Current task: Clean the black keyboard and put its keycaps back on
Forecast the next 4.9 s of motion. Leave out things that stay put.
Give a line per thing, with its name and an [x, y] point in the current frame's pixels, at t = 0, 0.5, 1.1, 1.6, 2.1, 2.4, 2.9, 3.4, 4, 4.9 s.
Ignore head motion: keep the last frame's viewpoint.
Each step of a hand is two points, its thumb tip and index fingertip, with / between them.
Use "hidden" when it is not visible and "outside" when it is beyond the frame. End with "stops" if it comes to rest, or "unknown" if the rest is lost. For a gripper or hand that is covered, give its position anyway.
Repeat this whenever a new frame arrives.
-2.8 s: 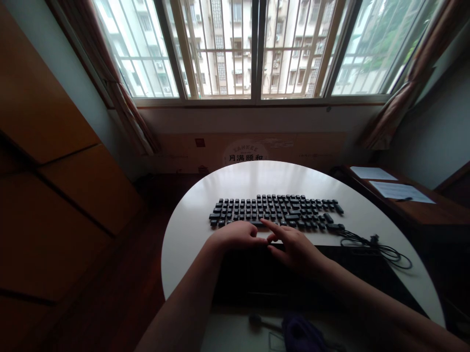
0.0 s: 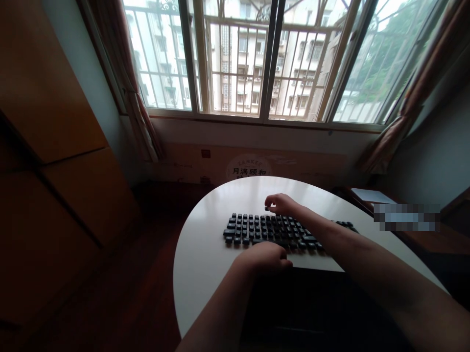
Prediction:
small black keycap: [267, 207] [309, 240] [303, 264] [304, 267] hidden hidden hidden hidden hidden hidden
left hand: [293, 267]/[287, 268] [294, 260]/[288, 268] [297, 259]/[289, 267] [301, 265]/[289, 267] [301, 265]/[287, 267] [300, 265]/[287, 268] [304, 265]/[288, 267] [302, 261]/[289, 267] [295, 264]/[286, 268] [287, 276]/[293, 270]
right hand: [270, 208]/[266, 207] [313, 245]/[309, 240] [309, 270]/[302, 262] [308, 271]/[294, 256] [306, 269]/[289, 240] [307, 266]/[289, 240] [308, 257]/[291, 242] [304, 257]/[291, 252] [310, 268]/[299, 272] [296, 228]/[287, 228]

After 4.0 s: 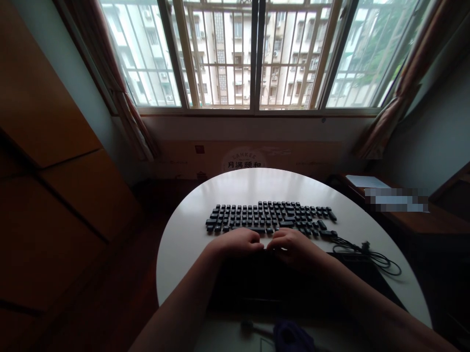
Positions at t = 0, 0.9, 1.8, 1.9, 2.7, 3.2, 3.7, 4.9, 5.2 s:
small black keycap: [260, 203] [260, 203] [258, 202] [256, 201] [291, 222] [282, 234] [277, 239] [273, 247] [273, 247]
left hand: [264, 248]/[258, 252] [255, 258]/[262, 253] [254, 258]/[260, 255] [255, 258]/[260, 254] [271, 245]/[276, 235] [275, 246]/[284, 241] [275, 250]/[279, 246] [272, 255]/[274, 249] [272, 255]/[274, 250]
right hand: [279, 251]/[268, 255] [269, 216]/[261, 217] [261, 203]/[257, 203] [259, 203]/[255, 202] [291, 230]/[288, 217] [281, 243]/[283, 235] [280, 246]/[277, 235] [284, 240]/[278, 238] [286, 243]/[277, 242]

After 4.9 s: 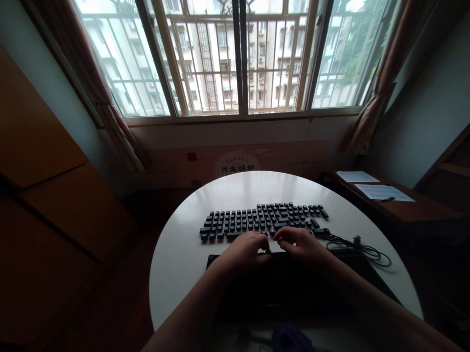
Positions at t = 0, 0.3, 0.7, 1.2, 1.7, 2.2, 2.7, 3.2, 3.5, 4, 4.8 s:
left hand: [268, 260]/[269, 253] [268, 259]/[270, 254] [268, 261]/[268, 254] [268, 261]/[267, 258] [270, 261]/[274, 255] [272, 256]/[275, 256] [273, 252]/[271, 253] [273, 254]/[273, 251] [273, 256]/[273, 249] [259, 236]/[256, 244] [251, 247]/[250, 252]
right hand: [279, 243]/[273, 242] [281, 246]/[272, 246] [282, 246]/[272, 247] [280, 257]/[267, 258] [283, 258]/[267, 258] [283, 246]/[271, 247] [283, 242]/[272, 241] [282, 243]/[270, 243] [281, 242]/[270, 241] [281, 244]/[271, 246] [276, 244]/[268, 249]

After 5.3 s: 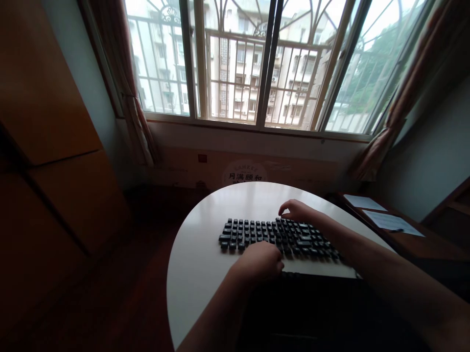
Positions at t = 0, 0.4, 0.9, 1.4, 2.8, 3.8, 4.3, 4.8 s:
small black keycap: [278, 219] [278, 218] [272, 214] [272, 210] [308, 273] stops
left hand: [284, 267]/[281, 271] [283, 267]/[278, 272] [282, 267]/[278, 270] [282, 266]/[278, 269] [286, 265]/[281, 270] [286, 266]/[281, 271] [285, 266]/[280, 270] [294, 269]/[292, 270]
right hand: [284, 216]/[279, 217] [281, 218]/[277, 220] [276, 215]/[270, 216] [273, 211]/[268, 209] [313, 279]/[306, 278] [311, 277]/[306, 278] [314, 279]/[306, 282] [326, 260]/[310, 258]

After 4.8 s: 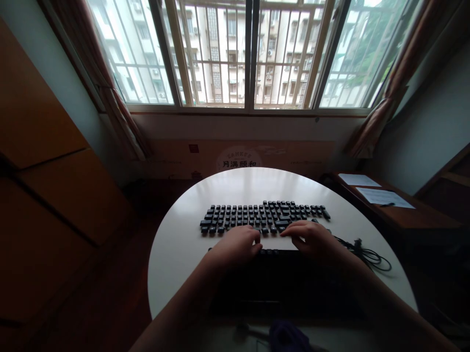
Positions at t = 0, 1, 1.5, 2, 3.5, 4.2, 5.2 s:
small black keycap: [265, 202] [265, 202] [263, 202] [274, 212] [287, 248] stops
left hand: [262, 248]/[261, 249] [273, 263]/[271, 265] [260, 239]/[257, 247] [254, 236]/[250, 243] [263, 246]/[261, 250] stops
right hand: [293, 238]/[280, 237] [271, 199]/[267, 198] [264, 203]/[261, 202] [275, 215]/[274, 214] [292, 252]/[288, 254] [293, 252]/[290, 257] [298, 245]/[286, 253]

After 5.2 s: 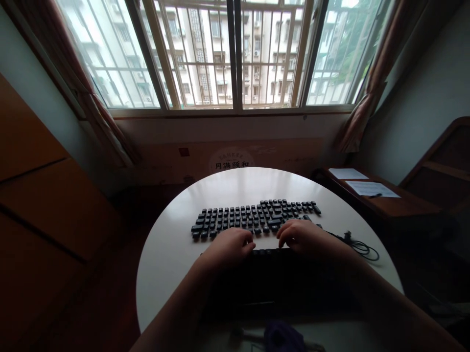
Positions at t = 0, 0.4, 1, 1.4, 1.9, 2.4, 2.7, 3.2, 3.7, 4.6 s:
small black keycap: [262, 202] [262, 202] [262, 202] [261, 203] [257, 192] [286, 237] [283, 245] [284, 247] [285, 247] hidden
left hand: [254, 245]/[253, 250] [253, 247]/[252, 250] [265, 267]/[274, 261] [264, 268]/[272, 264] [264, 270]/[272, 263] [266, 269]/[275, 258] [268, 266]/[278, 252] [267, 264]/[278, 248] [267, 263]/[278, 252] [269, 264]/[282, 252]
right hand: [290, 243]/[278, 252] [281, 234]/[272, 240] [268, 197]/[267, 198] [262, 204]/[260, 201] [257, 192]/[257, 192] [289, 239]/[286, 236] [288, 249]/[283, 249] [287, 251]/[281, 250] [287, 251]/[285, 252] [284, 249]/[280, 242]

